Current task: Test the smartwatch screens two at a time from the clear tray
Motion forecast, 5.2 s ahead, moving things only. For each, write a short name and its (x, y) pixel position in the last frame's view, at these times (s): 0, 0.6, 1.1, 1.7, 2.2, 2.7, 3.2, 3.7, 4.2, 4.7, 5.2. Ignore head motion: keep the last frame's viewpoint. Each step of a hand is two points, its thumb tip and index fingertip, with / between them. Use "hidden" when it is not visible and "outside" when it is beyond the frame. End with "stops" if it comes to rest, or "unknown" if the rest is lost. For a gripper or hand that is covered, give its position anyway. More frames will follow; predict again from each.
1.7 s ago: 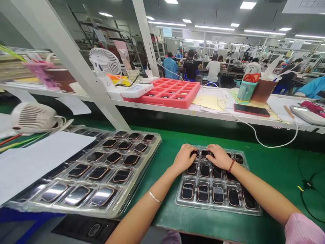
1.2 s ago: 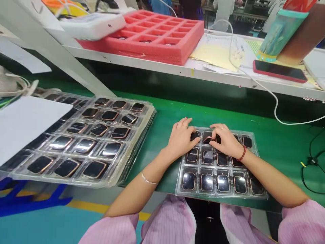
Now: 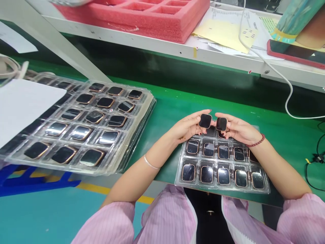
rose-gold smartwatch: (205, 121) (208, 125) (207, 124) (207, 123) (207, 127) (205, 128) (205, 127) (205, 128) (204, 124) stops
left hand: (203, 118)/(211, 112) (207, 125)/(214, 115) (207, 126)/(212, 117) (207, 121)/(212, 114) (209, 124)/(211, 122) (210, 129)/(210, 124) (210, 128)/(210, 124) (209, 129)/(210, 124) (209, 132)/(209, 120) (207, 131)/(209, 123) (209, 128)/(209, 117)
right hand: (225, 125)/(216, 116) (224, 130)/(216, 121) (220, 128)/(214, 117) (225, 125)/(217, 117) (221, 130)/(215, 119) (222, 124)/(218, 123) (219, 126)/(217, 124) (219, 128)/(217, 125) (219, 133)/(215, 120) (220, 131)/(215, 124) (219, 130)/(215, 122)

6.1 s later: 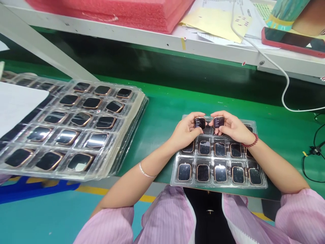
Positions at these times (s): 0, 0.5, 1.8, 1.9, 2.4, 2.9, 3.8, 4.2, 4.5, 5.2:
left hand: (203, 131)/(205, 116) (204, 127)/(206, 124) (205, 129)/(205, 121) (205, 129)/(205, 121) (204, 129)/(205, 119) (203, 131)/(205, 118) (204, 130)/(205, 118) (205, 129)/(205, 119) (206, 129)/(205, 122) (204, 119)/(205, 121)
right hand: (216, 130)/(212, 117) (215, 126)/(211, 122) (215, 127)/(210, 118) (215, 128)/(210, 118) (216, 127)/(210, 116) (217, 129)/(209, 115) (215, 129)/(210, 119) (215, 130)/(209, 120) (215, 130)/(209, 121) (216, 125)/(214, 124)

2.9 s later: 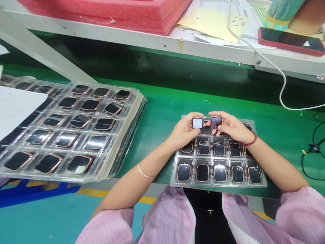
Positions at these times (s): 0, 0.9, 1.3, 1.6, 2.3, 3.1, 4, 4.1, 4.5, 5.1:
rose-gold smartwatch: (216, 122) (217, 123) (217, 124) (216, 124) (222, 125) (219, 121) (220, 122) (218, 121) (218, 121) (217, 124)
left hand: (202, 132)/(204, 118) (202, 130)/(204, 118) (203, 129)/(203, 119) (205, 129)/(204, 122) (202, 119)/(204, 121) (201, 127)/(205, 114) (204, 128)/(205, 119) stops
right hand: (215, 129)/(208, 115) (214, 129)/(208, 119) (213, 130)/(208, 120) (214, 130)/(207, 121) (214, 125)/(213, 124) (215, 128)/(211, 117) (214, 130)/(212, 120) (214, 130)/(211, 117) (215, 130)/(210, 116) (214, 130)/(209, 120)

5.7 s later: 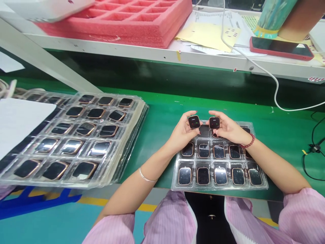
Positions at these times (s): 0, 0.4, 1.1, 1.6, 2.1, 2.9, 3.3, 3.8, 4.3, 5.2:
rose-gold smartwatch: (194, 122) (197, 123) (198, 123) (200, 127) (201, 129) (201, 129) (201, 129) (200, 130) (200, 128) (228, 217)
rose-gold smartwatch: (214, 123) (217, 120) (218, 120) (218, 126) (218, 126) (217, 127) (217, 127) (216, 128) (218, 128) (225, 128)
left hand: (202, 132)/(197, 114) (205, 133)/(201, 117) (203, 129)/(202, 117) (202, 133)/(206, 119) (203, 133)/(207, 121) (203, 136)/(208, 121) (205, 134)/(207, 123) (205, 132)/(207, 127) (202, 134)/(206, 120) (209, 236)/(244, 222)
right hand: (213, 133)/(208, 114) (214, 130)/(211, 114) (219, 127)/(212, 116) (214, 134)/(211, 124) (214, 133)/(211, 124) (214, 134)/(210, 125) (214, 134)/(210, 126) (213, 130)/(209, 127) (215, 134)/(210, 126) (233, 122)/(216, 117)

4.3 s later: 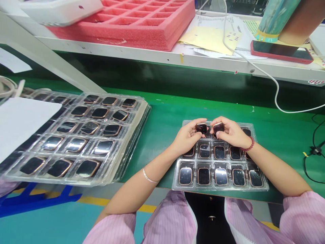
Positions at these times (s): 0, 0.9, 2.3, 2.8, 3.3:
rose-gold smartwatch: (201, 128) (228, 214) (204, 126) (204, 125) (205, 124)
rose-gold smartwatch: (218, 128) (226, 129) (222, 126) (228, 123) (238, 119)
left hand: (203, 135)/(207, 121) (209, 232)/(244, 218) (208, 128)/(210, 122) unknown
right hand: (215, 135)/(211, 127) (233, 123)/(217, 117) (219, 127)/(214, 121) unknown

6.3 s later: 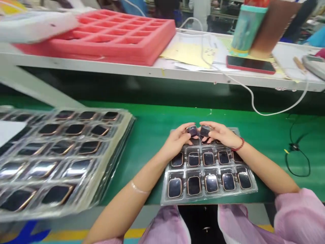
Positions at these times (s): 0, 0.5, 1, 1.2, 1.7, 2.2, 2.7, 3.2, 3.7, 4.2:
rose-gold smartwatch: (192, 131) (188, 134) (180, 136) (178, 137) stops
rose-gold smartwatch: (205, 131) (205, 134) (192, 138) hidden hidden hidden hidden hidden hidden hidden
left hand: (195, 134)/(195, 125) (191, 133)/(192, 129) (186, 132)/(189, 131) (204, 138)/(203, 135) (210, 136)/(209, 130) (211, 137)/(212, 125) (206, 139)/(209, 129) (207, 135)/(209, 133) (208, 138)/(209, 134) (208, 138)/(209, 134)
right hand: (205, 135)/(198, 124) (203, 135)/(199, 130) (205, 130)/(205, 133) (218, 136)/(220, 135) (218, 131)/(216, 126) (224, 134)/(217, 126) (218, 136)/(213, 128) (219, 136)/(214, 134) (217, 139)/(212, 134) (217, 139)/(213, 134)

